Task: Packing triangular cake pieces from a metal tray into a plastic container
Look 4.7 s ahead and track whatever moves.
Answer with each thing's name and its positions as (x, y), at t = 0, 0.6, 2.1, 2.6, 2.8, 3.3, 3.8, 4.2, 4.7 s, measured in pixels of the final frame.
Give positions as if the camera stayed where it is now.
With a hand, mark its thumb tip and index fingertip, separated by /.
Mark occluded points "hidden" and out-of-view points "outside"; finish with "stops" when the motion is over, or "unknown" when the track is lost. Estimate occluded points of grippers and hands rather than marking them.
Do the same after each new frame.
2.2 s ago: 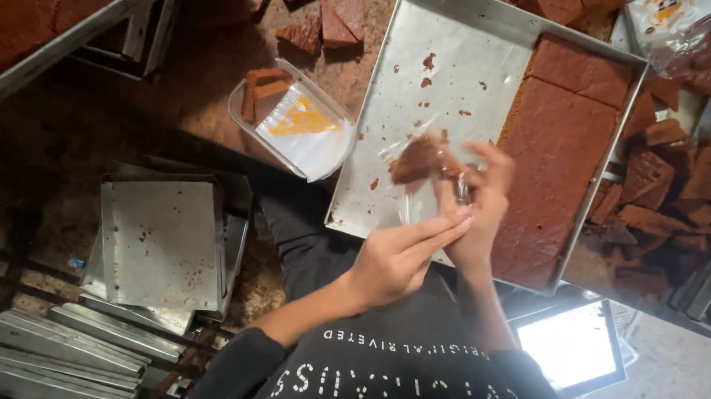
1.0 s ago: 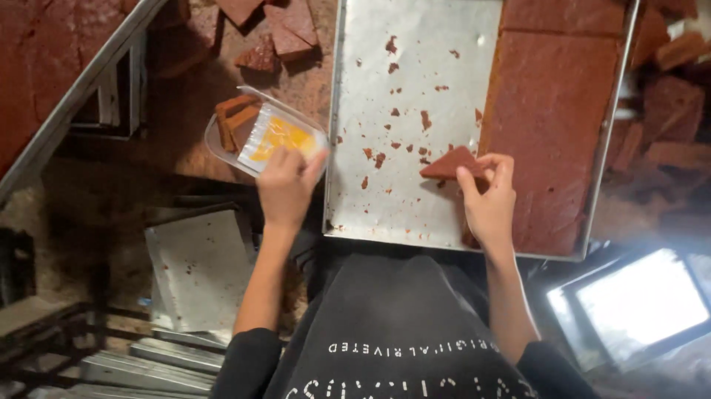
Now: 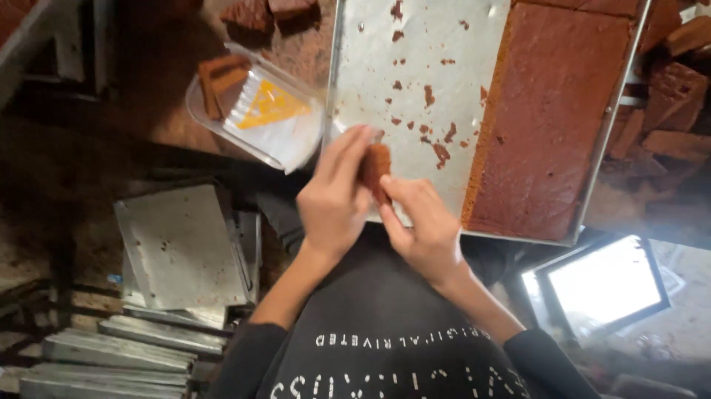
triangular cake piece: (375, 168) (415, 194) hidden hidden hidden hidden hidden hidden hidden
triangular cake piece: hidden hidden hidden hidden (386, 127) (478, 102) (423, 132) (439, 128) (343, 137)
clear plastic wrapper: (350, 139) (411, 182) hidden hidden hidden hidden hidden hidden hidden
clear plastic wrapper: hidden hidden hidden hidden hidden hidden hidden (264, 118) (294, 109)
left hand: (358, 167)/(370, 131) (446, 241)/(473, 224) (355, 209)/(333, 195) (315, 135)/(309, 133) (324, 124)/(288, 145) (318, 129)/(291, 150) (287, 129)/(272, 137) (295, 153)/(294, 141) (304, 141)/(316, 107)
right hand: (382, 199)/(380, 184) (434, 202)/(432, 189) (401, 182)/(433, 171) (349, 211)/(334, 185) (363, 135)/(390, 89) (439, 108)/(499, 72) (416, 147)/(440, 125) (458, 129)/(465, 124) (351, 164)/(365, 132)

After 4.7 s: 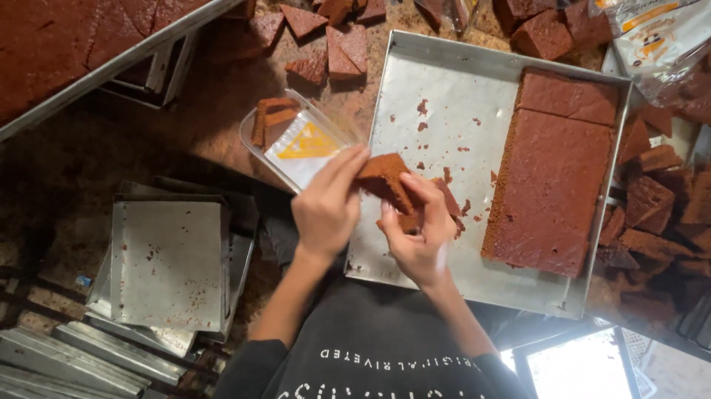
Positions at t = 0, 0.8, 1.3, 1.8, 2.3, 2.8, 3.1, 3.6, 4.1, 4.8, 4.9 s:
triangular cake piece: (387, 180) (443, 214) hidden hidden hidden hidden hidden hidden hidden hidden hidden
triangular cake piece: (408, 223) (397, 227) (392, 229) (397, 234) (438, 189) (411, 212) (407, 210) hidden hidden hidden hidden
triangular cake piece: (446, 197) (446, 197) (446, 197) (446, 197) (446, 197) (446, 197) (446, 197) (446, 197) (424, 194) (435, 197) (437, 199)
clear plastic wrapper: (350, 150) (437, 223) hidden hidden hidden hidden hidden hidden hidden hidden hidden
clear plastic wrapper: hidden hidden hidden hidden (309, 149) (344, 148) (401, 178) hidden hidden hidden hidden
left hand: (349, 177)/(370, 152) (416, 266)/(444, 249) (352, 164)/(325, 177) (352, 162)/(324, 180) (322, 173)/(331, 169) (351, 192)/(371, 166) (392, 196)/(414, 171) (359, 192)/(368, 183) (351, 179)/(342, 180) (342, 170)/(323, 183) (333, 179)/(323, 173)
right hand: (387, 203)/(407, 179) (450, 220)/(449, 199) (395, 212)/(420, 209) (380, 238)/(399, 239) (445, 201)/(465, 196) (419, 226)/(450, 211) (406, 231)/(406, 204) (583, 166)/(634, 127) (434, 209)/(428, 187) (434, 196)/(450, 188) (442, 199)/(459, 192)

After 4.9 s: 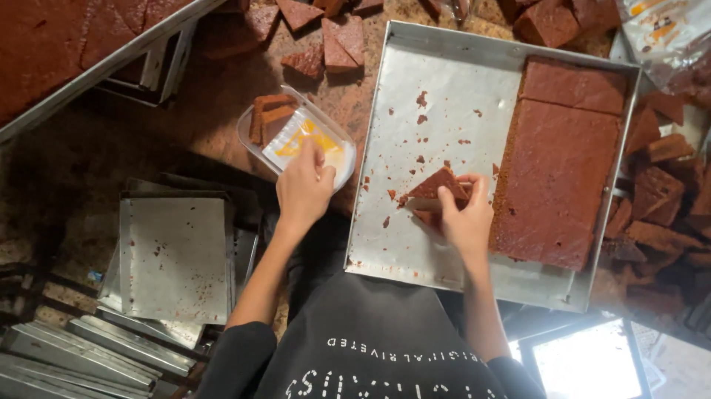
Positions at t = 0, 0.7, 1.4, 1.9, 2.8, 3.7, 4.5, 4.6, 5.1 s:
triangular cake piece: (435, 186) (398, 193) hidden hidden hidden hidden hidden hidden hidden
triangular cake piece: hidden hidden hidden hidden (459, 201) (423, 206) (418, 214) (448, 231) hidden
clear plastic wrapper: (306, 142) (362, 164) hidden hidden hidden hidden hidden hidden hidden
clear plastic wrapper: hidden hidden hidden hidden (321, 141) (385, 180) (415, 220) (434, 244) hidden
left hand: (330, 168)/(320, 162) (362, 194)/(381, 163) (360, 169)/(363, 161) (332, 152)/(320, 158) (322, 162)/(318, 158) (384, 210)/(408, 177) (428, 287)/(471, 271) (412, 268)/(440, 256) (355, 164)/(316, 182)
right hand: (442, 187)/(459, 179) (393, 215)/(414, 195) (609, 193)/(703, 180) (477, 238)/(494, 235) (462, 223)/(469, 231) (414, 231)/(440, 213) (451, 234)/(441, 205) (460, 233)/(452, 211) (422, 213)/(446, 195)

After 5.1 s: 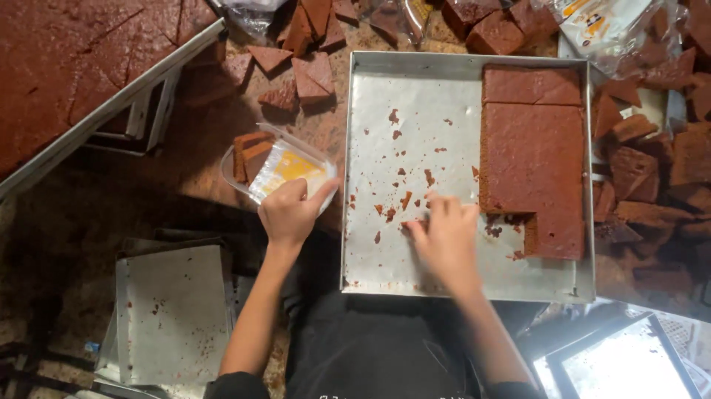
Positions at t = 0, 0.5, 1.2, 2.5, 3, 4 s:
triangular cake piece: (434, 208) (434, 208) (434, 208) (436, 196) (447, 191) (420, 193)
triangular cake piece: hidden (453, 235) (401, 209) hidden hidden hidden
clear plastic wrapper: hidden (293, 167) (374, 199) hidden hidden hidden
left hand: (335, 184)/(300, 207) (302, 194)/(296, 193) (362, 215)/(380, 175) (328, 181)/(307, 186) (310, 186)/(303, 191) (286, 181)/(289, 177)
right hand: (407, 223)/(427, 202) (454, 224)/(474, 219) (400, 232)/(419, 213) (433, 214)/(447, 189) (442, 204)/(463, 183) (434, 206)/(452, 191)

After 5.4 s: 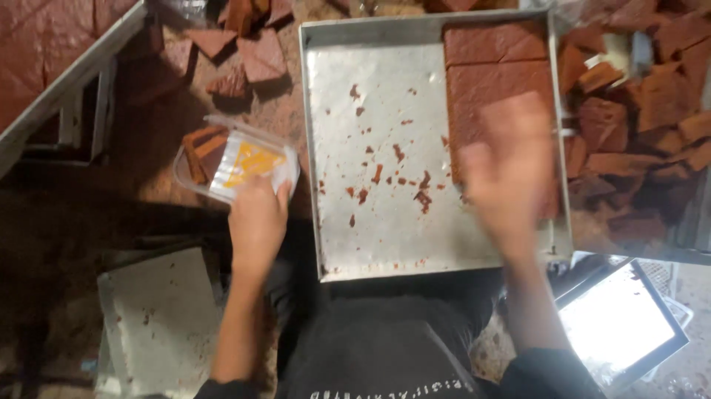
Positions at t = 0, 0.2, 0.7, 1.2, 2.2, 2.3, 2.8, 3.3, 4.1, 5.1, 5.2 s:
triangular cake piece: hidden hidden hidden (469, 167) (395, 174) (378, 194) hidden hidden hidden hidden hidden
triangular cake piece: hidden hidden hidden (439, 182) (445, 170) stops
triangular cake piece: hidden hidden hidden hidden hidden hidden hidden (468, 125) (507, 103) (331, 186) (327, 184)
clear plastic wrapper: hidden hidden hidden (261, 163) (387, 165) (378, 189) hidden hidden hidden hidden hidden
clear plastic wrapper: hidden hidden hidden hidden hidden hidden hidden hidden (254, 162) (261, 159) (284, 152)
left hand: (286, 185)/(268, 187) (295, 175)/(266, 195) (281, 168)/(272, 183) (271, 187)/(280, 177) (395, 227)/(419, 196) (408, 252)/(435, 221) (292, 172)/(287, 171) (305, 165)/(282, 161) (279, 171)/(267, 168) (285, 191)/(285, 158) (298, 196)/(301, 157)
right hand: (480, 149)/(510, 114) (446, 185)/(450, 166) (446, 174)/(468, 161) (459, 167)/(490, 160) (415, 193)/(429, 169) (400, 201)/(393, 179) (442, 156)/(442, 128) (452, 151)/(450, 134) (481, 118)/(504, 113) (353, 206)/(358, 175) (326, 205)/(331, 178)

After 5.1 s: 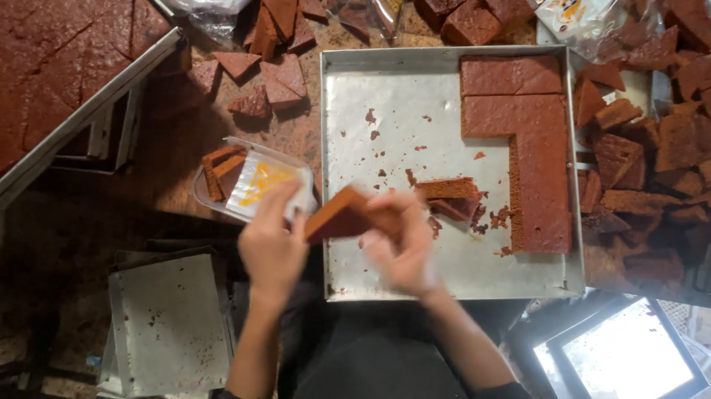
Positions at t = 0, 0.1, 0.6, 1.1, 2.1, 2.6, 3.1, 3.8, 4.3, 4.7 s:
triangular cake piece: (344, 216) (341, 216) (361, 202) hidden hidden hidden hidden hidden hidden hidden
triangular cake piece: (447, 190) (447, 190) (447, 190) (447, 190) (414, 204) (417, 190) (378, 215) (456, 217) hidden hidden
clear plastic wrapper: (278, 183) (301, 179) (376, 199) hidden hidden hidden hidden hidden hidden hidden
clear plastic wrapper: hidden hidden hidden hidden (279, 180) (276, 174) (353, 162) (439, 228) hidden hidden
left hand: (298, 215)/(301, 184) (311, 222)/(317, 186) (396, 283)/(418, 256) (306, 195)/(290, 184) (287, 207)/(298, 196) (287, 191)/(289, 165) (355, 207)/(370, 161) (416, 273)/(446, 250) (322, 183)/(288, 211) (288, 197)/(280, 195)
right hand: (365, 236)/(372, 207) (339, 235)/(345, 211) (397, 218)/(391, 195) (433, 187)/(458, 139) (420, 225)/(421, 204) (406, 205)/(418, 170) (393, 243)/(378, 227) (445, 215)/(440, 201) (447, 142)/(451, 121) (488, 125)/(502, 115)

